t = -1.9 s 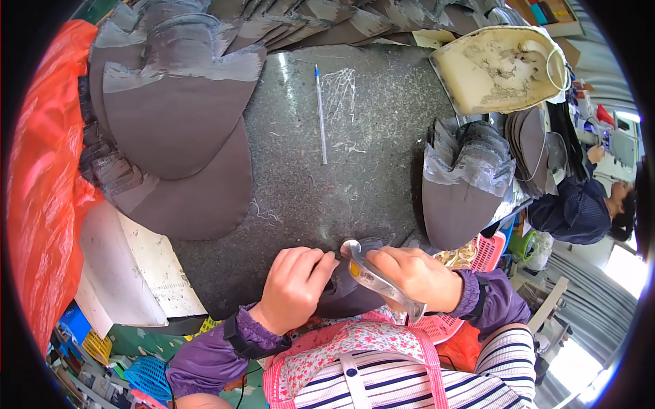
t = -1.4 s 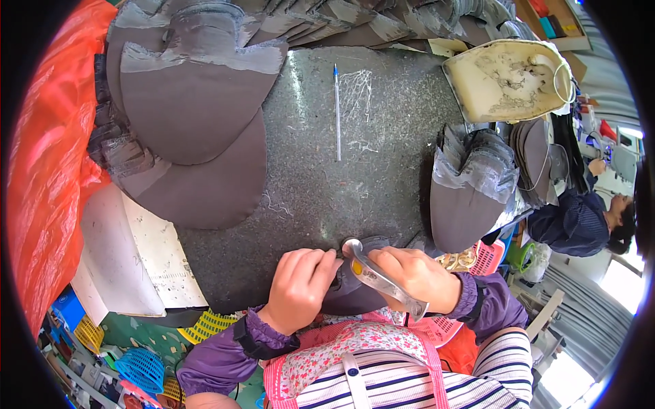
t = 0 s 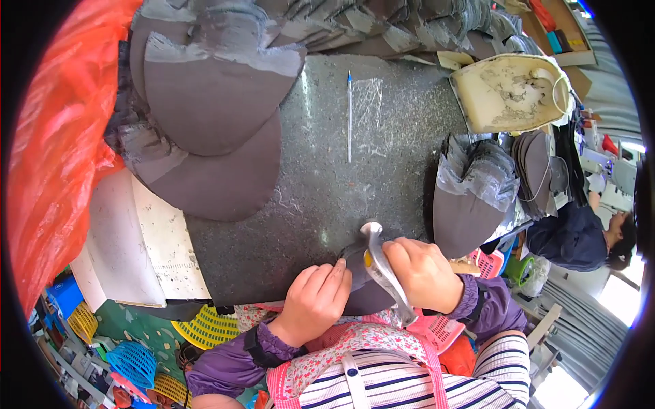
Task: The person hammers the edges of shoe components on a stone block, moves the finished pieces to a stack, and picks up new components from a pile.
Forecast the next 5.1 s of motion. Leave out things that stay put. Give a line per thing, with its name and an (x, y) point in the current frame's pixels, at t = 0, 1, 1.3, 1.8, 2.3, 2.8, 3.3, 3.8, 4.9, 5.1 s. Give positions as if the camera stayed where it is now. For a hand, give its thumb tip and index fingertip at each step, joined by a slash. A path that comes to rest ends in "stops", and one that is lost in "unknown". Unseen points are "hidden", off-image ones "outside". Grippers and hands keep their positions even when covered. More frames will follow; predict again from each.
metal hammer with wooden handle: (383, 270) (508, 225) (448, 255) (407, 275) (420, 273) (419, 270) (413, 271) (407, 272) (398, 275) (393, 274)
dark brown shoe upper piece: (360, 285) (470, 203) stops
dark brown shoe upper piece: (220, 176) (282, 218) (360, 273) (353, 280) (355, 277) (360, 279) stops
left hand: (338, 286)/(343, 272) (252, 186)/(263, 162) (357, 254)/(356, 241) (371, 239)/(382, 229) (362, 244)/(375, 237) (364, 245)/(373, 235) (360, 253)/(371, 238) (359, 257)/(370, 244) (346, 263)/(356, 247) (342, 262)/(349, 244)
right hand: (390, 271)/(390, 257) (502, 206)/(514, 200) (434, 260)/(445, 245) (393, 278)/(405, 264) (402, 278)/(408, 263) (402, 274)/(402, 258) (398, 273)/(399, 260) (399, 278)/(391, 258) (395, 285)/(394, 260) (393, 284)/(393, 259)

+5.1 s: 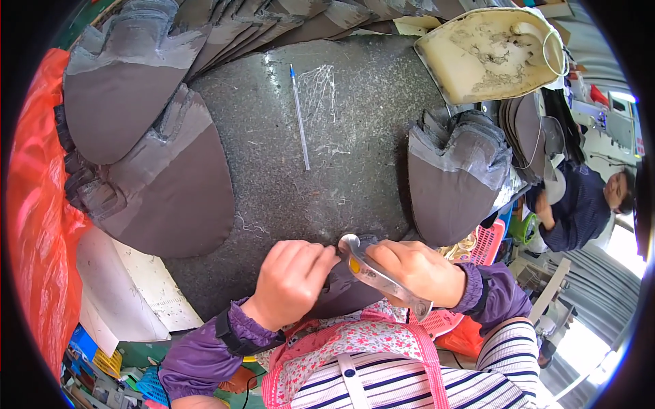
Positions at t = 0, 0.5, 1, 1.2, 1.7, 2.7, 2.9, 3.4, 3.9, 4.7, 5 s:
metal hammer with wooden handle: (380, 276) (381, 273) (375, 277) (374, 276) (371, 278) (370, 278) (378, 261) (469, 225) (509, 235) (380, 316) (409, 283)
dark brown shoe upper piece: (348, 286) (348, 287) (346, 289) (346, 288) (348, 288) (355, 284) (356, 279) (406, 245) (456, 190) stops
stack of brown shoe uppers: (125, 90) (125, 90) (125, 90) (125, 90) (125, 90) (125, 90) (125, 90) (119, 77) (49, 80) (143, 163) (143, 163)
dark brown shoe upper piece: hidden hidden hidden hidden hidden hidden hidden hidden hidden (262, 226) (338, 319)
left hand: (323, 271)/(327, 251) (322, 278)/(325, 257) (321, 274)/(320, 258) (321, 275)/(321, 260) (323, 281)/(323, 266) (331, 288)/(331, 270) (327, 291)/(331, 274) (156, 25)/(148, 3) unknown
right hand: (382, 285)/(377, 260) (383, 285)/(372, 259) (376, 288)/(367, 263) (376, 287)/(368, 263) (373, 283)/(363, 264) (373, 280)/(371, 262) (376, 256)/(380, 244) (444, 222)/(454, 205) (467, 221)/(473, 201) (375, 313)/(372, 295) (401, 308)/(401, 283)

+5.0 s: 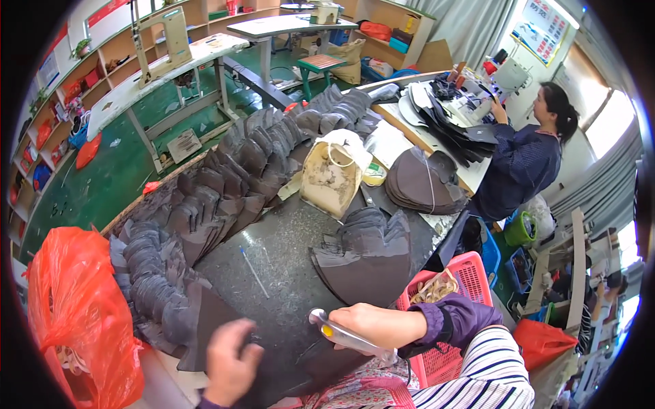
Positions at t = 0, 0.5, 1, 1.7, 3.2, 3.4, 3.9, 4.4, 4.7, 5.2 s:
metal hammer with wooden handle: (346, 336) (337, 323) (355, 344) (352, 336) (349, 335) (350, 336) (347, 339) (342, 342) (339, 345) (338, 346)
dark brown shoe upper piece: (307, 370) (329, 359) (327, 355) (324, 354) (323, 355) (326, 357) (324, 361) stops
left hand: (249, 342)/(241, 328) (307, 346)/(300, 341) (316, 334)/(319, 322) (313, 341)/(318, 332) (310, 349)/(307, 337) (315, 351)/(312, 341) (312, 359)/(310, 345) (308, 364)/(304, 350) stops
right hand: (350, 354)/(341, 339) (340, 331)/(337, 318) (350, 349)/(347, 337) (347, 345)/(335, 334) (352, 342)/(329, 331) (352, 342)/(329, 334) (356, 349)/(331, 333) (347, 348)/(328, 336) (344, 351)/(325, 339) (345, 353)/(324, 340)

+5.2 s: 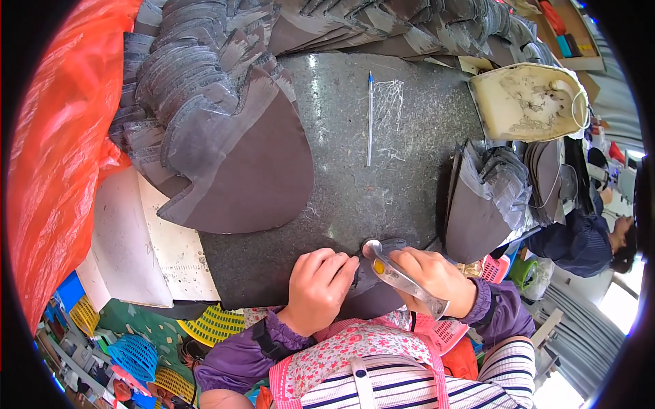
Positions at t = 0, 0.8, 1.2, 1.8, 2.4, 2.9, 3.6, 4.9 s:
metal hammer with wooden handle: (400, 277) (396, 279) (401, 264) (475, 225) (434, 237) (498, 184) (487, 151) (412, 280)
dark brown shoe upper piece: (372, 287) (377, 289) (379, 286) (454, 245) (490, 205) stops
dark brown shoe upper piece: (246, 158) (246, 158) (246, 158) (240, 171) (345, 275) (368, 272) (379, 266) (377, 275)
cream plastic glue container: (528, 102) (528, 102) (528, 102) (528, 102) (528, 102) (528, 102) (542, 102) (525, 93)
left hand: (351, 276)/(354, 260) (354, 283)/(358, 271) (351, 287)/(355, 272) (178, 146)/(161, 125) (307, 237)/(315, 218) (359, 241)/(361, 226) (366, 240)/(368, 226) (384, 232)/(393, 216)
right hand: (398, 288)/(391, 261) (401, 288)/(389, 263) (407, 271)/(407, 256) (470, 221)/(484, 213) (437, 230)/(449, 224) (501, 175)/(510, 166) (487, 152)/(497, 138) (408, 285)/(416, 268)

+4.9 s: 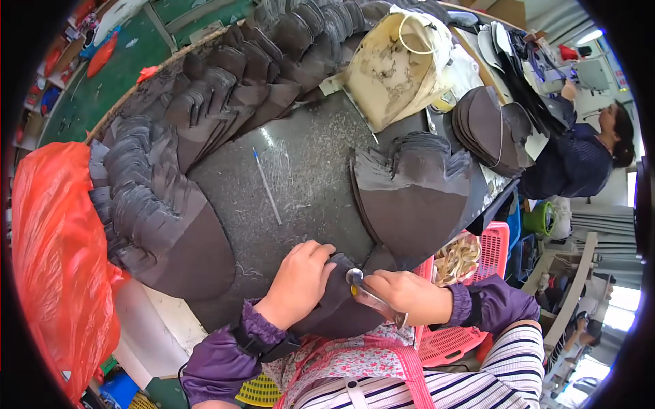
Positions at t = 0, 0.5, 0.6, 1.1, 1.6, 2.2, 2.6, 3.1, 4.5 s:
metal hammer with wooden handle: (372, 299) (376, 288) (378, 285) (380, 279) (380, 277) (374, 274) (367, 280) (365, 280) (354, 289)
dark brown shoe upper piece: (338, 305) (334, 308) (334, 307) (336, 307) (340, 306) (344, 304) (346, 307) stops
left hand: (329, 268)/(332, 251) (326, 267)/(336, 257) (324, 269)/(335, 259) (318, 273)/(332, 263) (324, 277)/(332, 264) (323, 279)/(321, 263) (326, 284)/(327, 273) (324, 288)/(323, 278) (320, 301)/(316, 290)
right hand: (371, 304)/(371, 288) (369, 296)/(361, 279) (368, 292)/(363, 277) (368, 288)/(358, 273) (366, 286)/(358, 275) (363, 285)/(353, 274) (365, 286)/(352, 273) (364, 289)/(350, 270) (363, 300)/(342, 279)

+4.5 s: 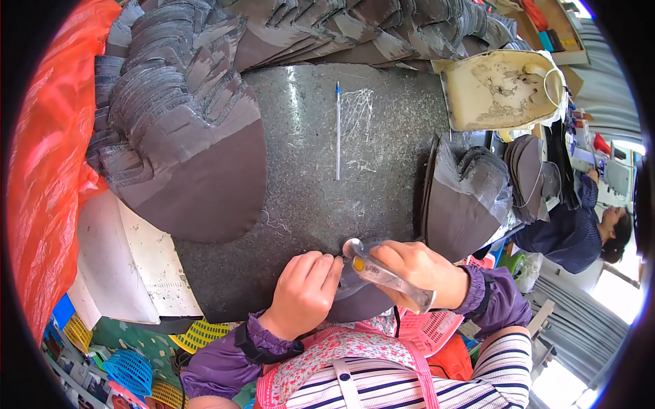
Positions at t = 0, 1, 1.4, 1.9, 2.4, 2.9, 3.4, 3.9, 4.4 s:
metal hammer with wooden handle: (383, 274) (378, 280) (380, 279) (382, 268) (363, 263) (503, 196) (422, 213) (385, 196) (452, 197)
dark brown shoe upper piece: (355, 291) (357, 293) (359, 293) (365, 291) (344, 293) (483, 207) stops
left hand: (334, 276)/(338, 264) (334, 283)/(337, 271) (339, 289)/(340, 276) (337, 292)/(341, 278) outside (186, 146)/(173, 118) (155, 133)/(137, 116) (156, 133)/(139, 128) (179, 155)/(143, 97)
right hand: (386, 287)/(377, 261) (386, 295)/(370, 266) (385, 294)/(370, 264) (381, 274)/(382, 255) (375, 262)/(379, 246) (497, 196)/(509, 187) (422, 219)/(431, 208) (393, 213)/(401, 204) (465, 190)/(477, 181)

